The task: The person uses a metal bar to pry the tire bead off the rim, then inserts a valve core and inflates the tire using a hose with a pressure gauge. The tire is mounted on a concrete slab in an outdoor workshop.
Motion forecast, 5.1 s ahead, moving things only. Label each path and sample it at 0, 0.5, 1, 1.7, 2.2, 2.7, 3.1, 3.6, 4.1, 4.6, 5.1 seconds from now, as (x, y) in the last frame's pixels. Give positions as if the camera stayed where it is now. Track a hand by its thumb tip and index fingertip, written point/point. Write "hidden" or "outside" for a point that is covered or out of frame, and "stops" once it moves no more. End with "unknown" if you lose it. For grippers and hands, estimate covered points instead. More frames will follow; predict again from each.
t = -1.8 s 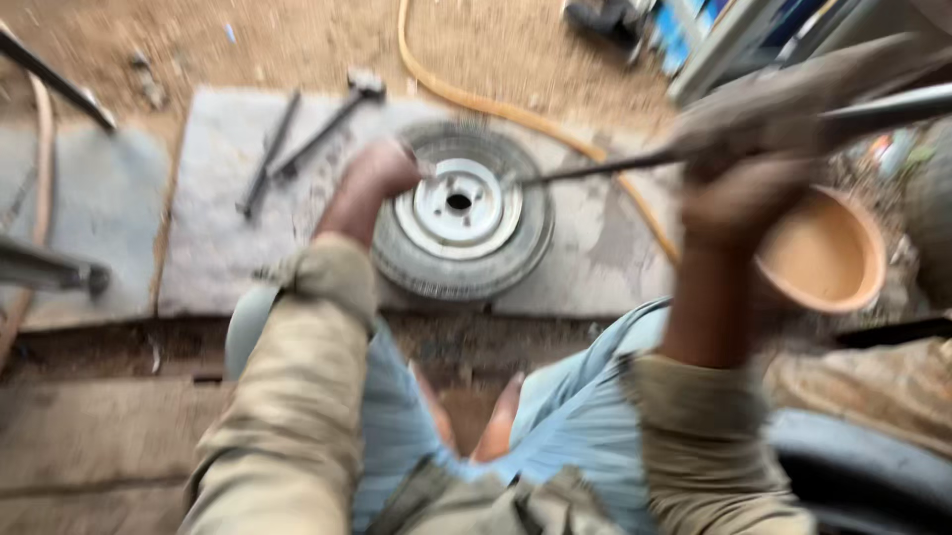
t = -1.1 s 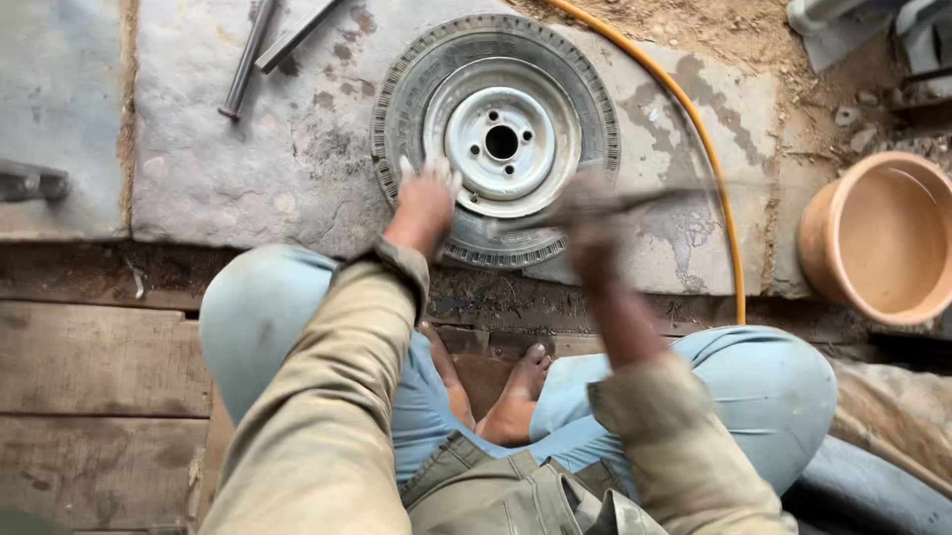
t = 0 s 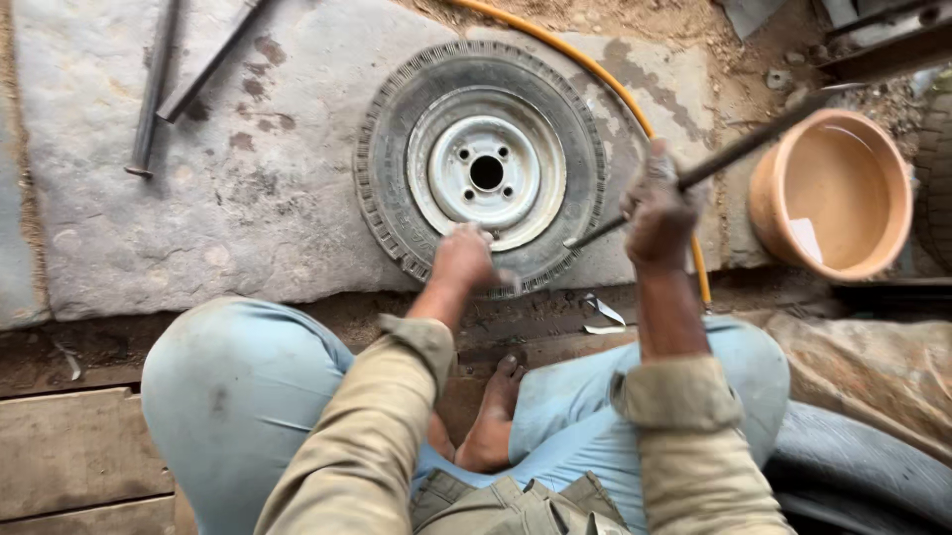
long metal tire lever: (692, 175) (785, 158) (697, 165) (711, 112) (651, 171) (576, 279) (525, 330) (564, 345) (651, 272) stops
small metal valve tool: hidden hidden hidden hidden hidden outside outside (291, 520) (254, 457) (582, 223) (553, 186)
left hand: (521, 288)/(478, 235) (437, 207)/(361, 162) (434, 196)/(365, 160) (425, 165)/(354, 128) (419, 178)/(350, 149) (218, 279)/(178, 255) outside (296, 519)/(294, 530) (260, 449)/(251, 457) (531, 209)/(526, 195) (520, 212)/(517, 203)
right hand: (664, 152)/(652, 195) (822, 127)/(779, 183) (644, 152)/(628, 158) (751, 95)/(723, 150) (611, 164)/(602, 203) (587, 205)/(587, 223) (543, 266)/(554, 279) (596, 318)/(604, 329) (626, 283)/(635, 285) (594, 158)/(571, 171) (543, 165)/(538, 164)

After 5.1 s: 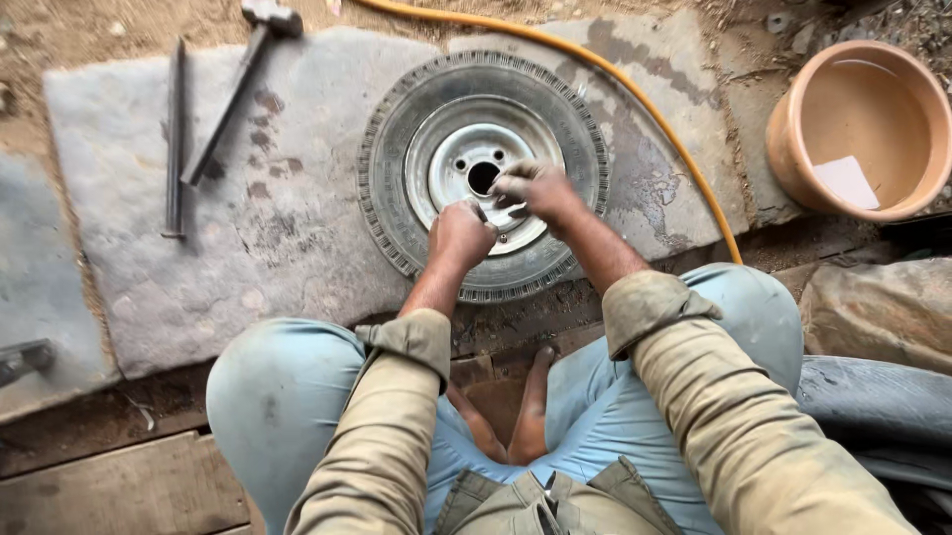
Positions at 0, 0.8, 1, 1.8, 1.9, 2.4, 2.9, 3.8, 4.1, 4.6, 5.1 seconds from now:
small metal valve tool: (501, 202) (506, 248) (507, 257) (504, 249) (529, 222) (545, 210) (537, 209) (493, 241) (490, 242) stops
left hand: (486, 229)/(484, 221) (489, 254)/(492, 266) (496, 259)/(506, 264) (489, 255)/(500, 247) (489, 249)/(493, 238) (503, 237)/(494, 241) (502, 244)/(492, 245) (486, 260)/(487, 239) stops
right hand: (500, 182)/(497, 182) (513, 240)/(520, 249) (515, 245)/(506, 257) (510, 231)/(498, 233) (527, 213)/(511, 212) (542, 193)/(534, 196) (536, 198)/(531, 201) (502, 233)/(509, 228) (500, 235)/(507, 231) (502, 239)/(502, 235) (500, 234)/(516, 235)

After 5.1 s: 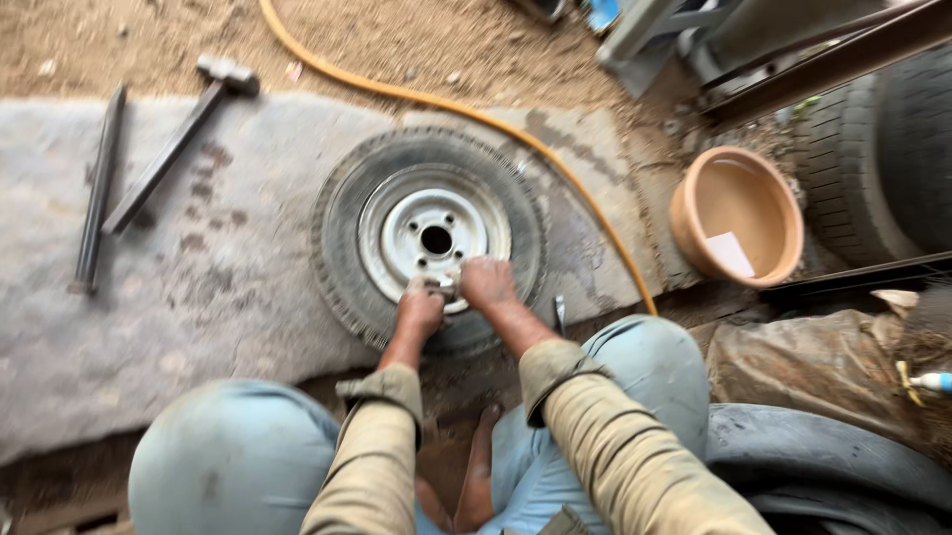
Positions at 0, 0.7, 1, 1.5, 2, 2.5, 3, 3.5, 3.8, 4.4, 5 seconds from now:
left hand: (437, 296)/(438, 282) (438, 301)/(437, 284) (436, 300)/(435, 284) (435, 301)/(435, 285) (434, 300)/(433, 284) (438, 296)/(436, 284) (439, 296)/(434, 283) (440, 297)/(438, 281) (436, 295)/(433, 282) (435, 294)/(434, 279) (441, 266)/(428, 253)
right hand: (451, 275)/(466, 275) (456, 278)/(462, 280) (456, 287)/(457, 282) (458, 289)/(457, 286) (451, 279)/(462, 281) (453, 294)/(441, 279) (451, 289)/(462, 287) (453, 289)/(465, 285) (456, 286)/(461, 286) (450, 277)/(458, 279) unknown

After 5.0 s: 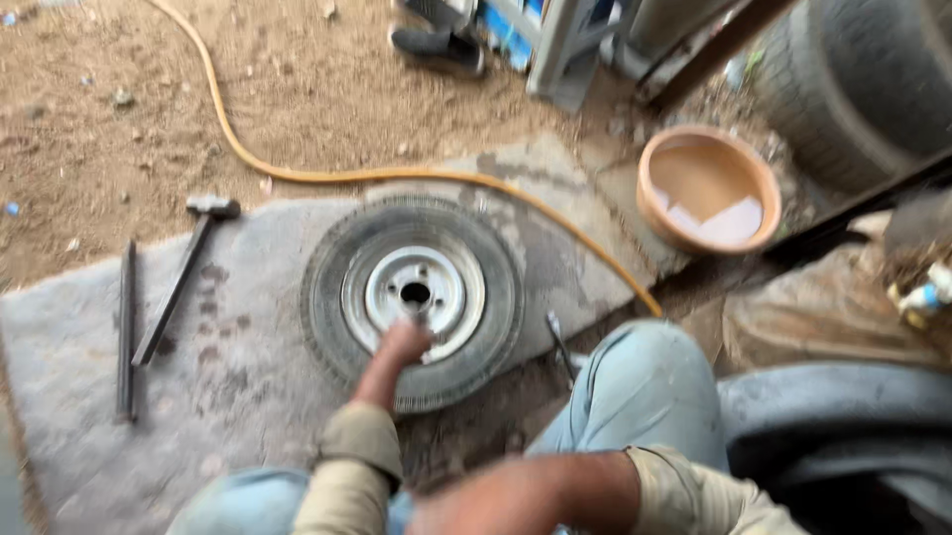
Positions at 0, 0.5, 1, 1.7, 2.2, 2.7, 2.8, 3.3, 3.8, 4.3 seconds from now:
long metal tire lever: (564, 357) (564, 357) (564, 357) (564, 357) (564, 357) (564, 357) (564, 357) (551, 353) (577, 356) (468, 287)
orange air hose with nozzle: (573, 227) (573, 227) (566, 230) (568, 207) (653, 180) (576, 230) (566, 232) stops
left hand: (434, 331)/(422, 321) (450, 341)/(413, 317) (466, 344)/(418, 319) (465, 337)/(419, 314) (452, 360)/(422, 330) (418, 345)/(414, 342) (422, 347)/(417, 345) (438, 331)/(428, 330) (455, 320)/(443, 315) (473, 329)/(474, 317)

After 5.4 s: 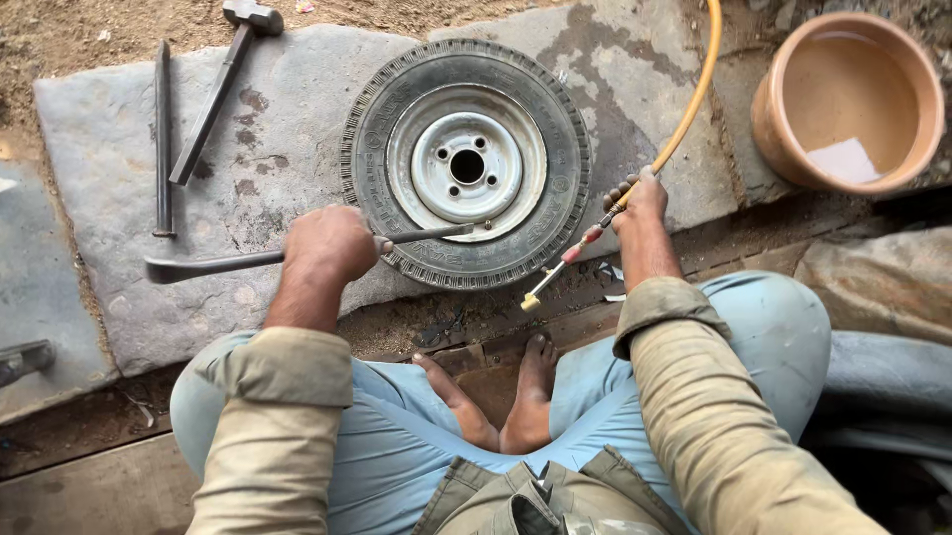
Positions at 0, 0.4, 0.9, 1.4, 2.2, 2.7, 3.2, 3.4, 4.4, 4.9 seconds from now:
long metal tire lever: (305, 253) (327, 255) (324, 261) (304, 258) (302, 262) (301, 263) (300, 271) stops
orange air hose with nozzle: (687, 119) (694, 112) (629, 76) (601, 28) (630, 48) (621, 48) (588, 69) (578, 63) (568, 72) (579, 70)
left hand: (394, 244)/(359, 250) (403, 243)/(373, 241) (394, 252)/(371, 254) (393, 252)/(367, 252) (391, 255)/(359, 260) (387, 257)/(359, 258) (385, 253)/(353, 268) (392, 257)/(356, 269) (392, 258)/(357, 260) (387, 258)/(355, 270)
right hand: (651, 167)/(634, 179) (669, 153)/(642, 167) (602, 86)/(590, 136) (578, 11)/(569, 64) (607, 30)/(597, 79) (597, 31)/(586, 78) (557, 60)/(552, 104) (547, 59)/(543, 103) (537, 69)/(534, 107) (548, 62)/(545, 109)

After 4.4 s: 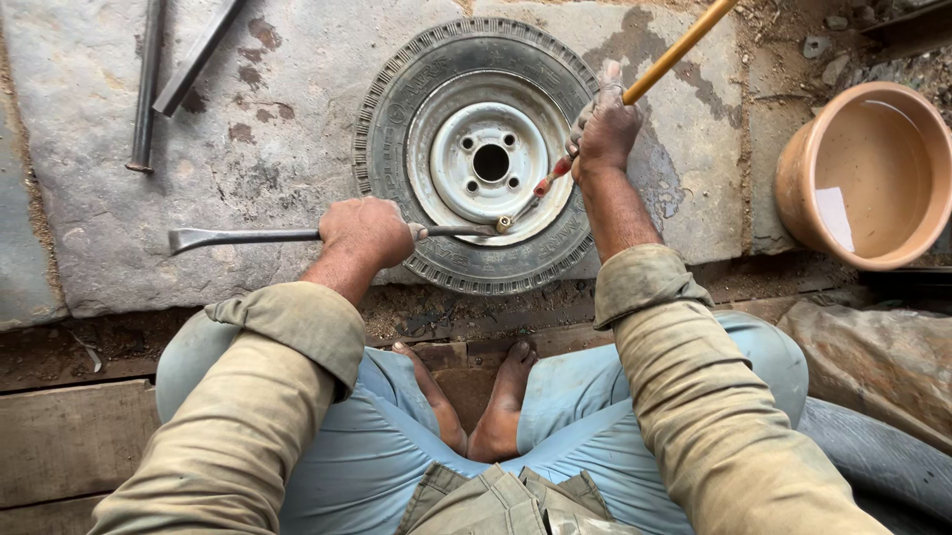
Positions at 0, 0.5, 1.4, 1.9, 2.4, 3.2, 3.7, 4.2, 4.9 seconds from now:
long metal tire lever: (330, 233) (323, 231) (312, 234) (315, 236) (322, 237) (268, 230) (346, 148) (366, 144) (361, 149)
orange air hose with nozzle: (652, 74) (664, 75) (641, 66) (627, 69) (612, 68) (602, 63) (608, 60) stops
left hand: (425, 232)/(384, 227) (420, 232)/(380, 237) (416, 241)/(387, 231) (421, 244)/(389, 235) (410, 243)/(391, 238) (374, 206)/(327, 221) (342, 163)/(341, 163) (363, 146)/(362, 150) (443, 190)/(440, 188)
right hand: (619, 64)/(604, 104) (633, 59)/(616, 108) (615, 67)/(591, 97) (599, 64)/(585, 94) (583, 72)/(568, 101) (573, 61)/(559, 95) (581, 59)/(562, 102) stops

